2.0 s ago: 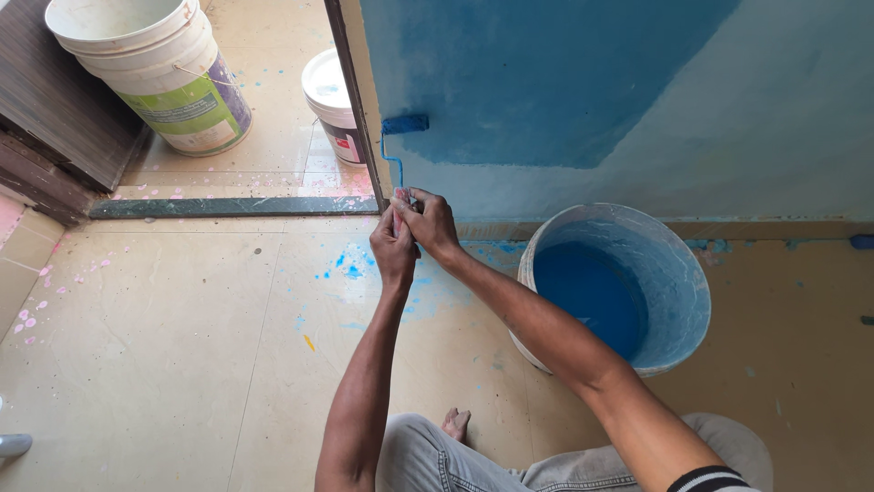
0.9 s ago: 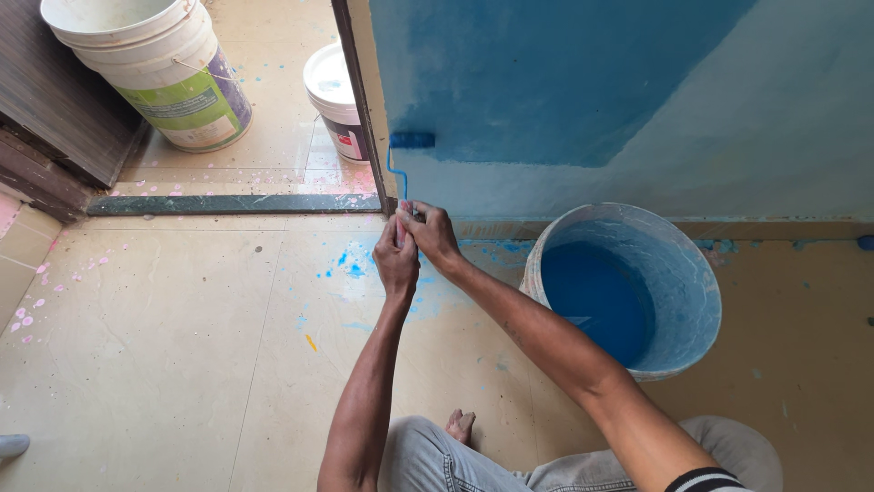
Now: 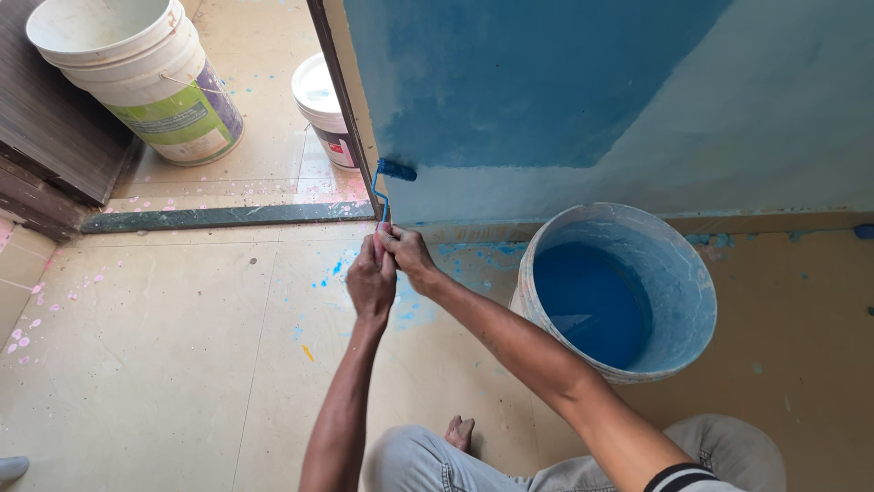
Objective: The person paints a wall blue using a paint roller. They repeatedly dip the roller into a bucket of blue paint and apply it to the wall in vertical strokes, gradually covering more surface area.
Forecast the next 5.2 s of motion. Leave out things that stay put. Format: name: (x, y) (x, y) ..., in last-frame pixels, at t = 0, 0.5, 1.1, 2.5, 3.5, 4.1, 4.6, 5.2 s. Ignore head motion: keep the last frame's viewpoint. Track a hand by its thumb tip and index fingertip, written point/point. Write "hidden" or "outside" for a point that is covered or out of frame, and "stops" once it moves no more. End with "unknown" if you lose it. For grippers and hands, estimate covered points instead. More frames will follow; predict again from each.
small blue paint roller: (382, 197) (446, 172) (458, 169) (498, 165) (552, 158) (549, 164) (543, 171) (539, 189)
left hand: (386, 244)/(380, 235) (429, 213)/(411, 199) (440, 212)/(420, 198) (487, 197)/(462, 198) (561, 207)/(545, 199) (558, 210)/(546, 202) (555, 217)/(541, 209) (553, 227)/(539, 221)
right hand: (380, 227)/(372, 230) (434, 204)/(417, 198) (445, 203)/(427, 198) (489, 186)/(472, 182) (549, 183)/(535, 195) (549, 192)/(534, 195) (542, 200)/(529, 205) (540, 212)/(529, 218)

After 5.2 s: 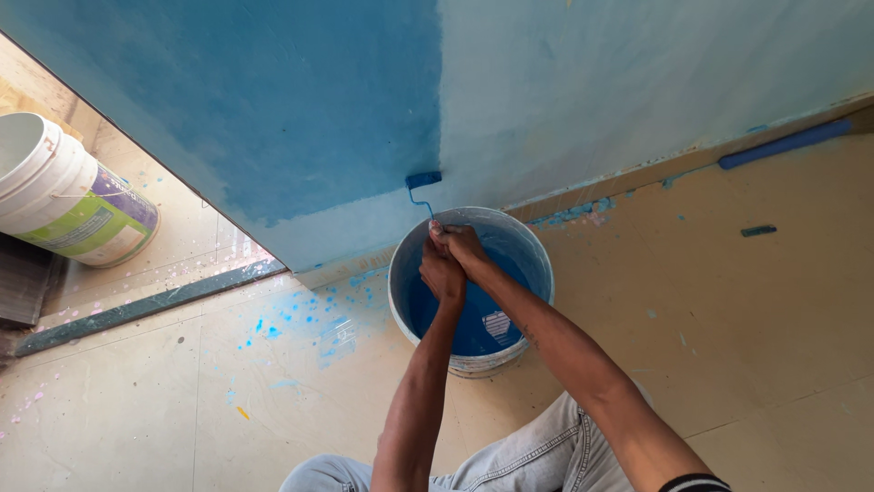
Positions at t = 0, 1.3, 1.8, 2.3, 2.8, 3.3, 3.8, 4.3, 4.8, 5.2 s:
small blue paint roller: (425, 204) (421, 159) (418, 131) (422, 135) (382, 72) (436, 151) (345, 184) (353, 185) (347, 193) (328, 195)
left hand: (445, 235)/(435, 232) (446, 199)/(435, 194) (446, 182)/(434, 173) (449, 181)/(440, 178) (430, 119)/(432, 118) (461, 179)/(472, 180) (370, 210)/(378, 187) (373, 213)/(383, 190) (367, 222)/(381, 202) (352, 226)/(367, 208)
right hand: (430, 224)/(425, 232) (432, 188)/(427, 197) (433, 168)/(428, 181) (434, 167)/(432, 185) (406, 102)/(426, 132) (451, 178)/(460, 189) (374, 210)/(382, 205) (384, 211)/(395, 208) (379, 220)/(389, 215) (357, 220)/(370, 221)

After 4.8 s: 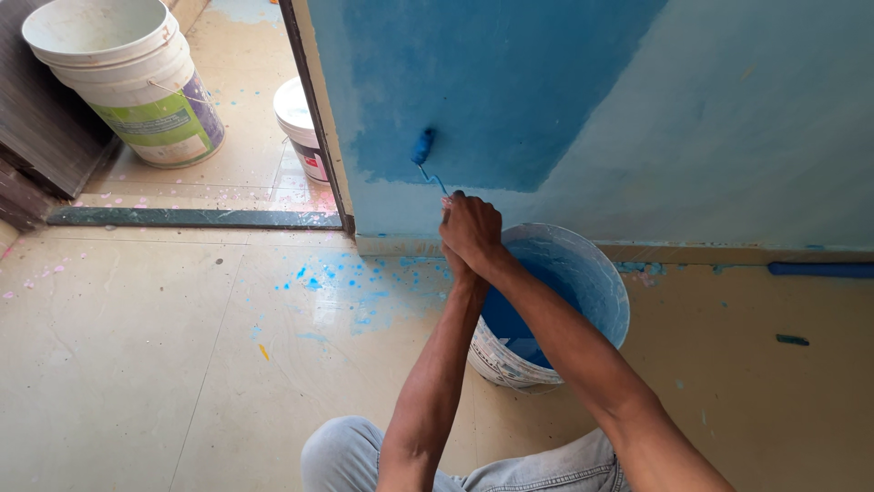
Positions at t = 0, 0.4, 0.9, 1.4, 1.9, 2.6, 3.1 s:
small blue paint roller: (433, 176) (415, 173) (403, 166) (413, 172) (397, 159) (389, 151) (384, 155)
left hand: (446, 210)/(466, 196) (430, 209)/(450, 197) (421, 206)/(439, 199) (432, 208)/(442, 201) (421, 203)/(431, 198) (410, 198)/(414, 203) (395, 200)/(396, 197)
right hand: (449, 212)/(458, 211) (430, 205)/(440, 210) (418, 199)/(428, 207) (419, 199)/(427, 208) (412, 195)/(419, 204) (395, 188)/(399, 199) (384, 188)/(383, 197)

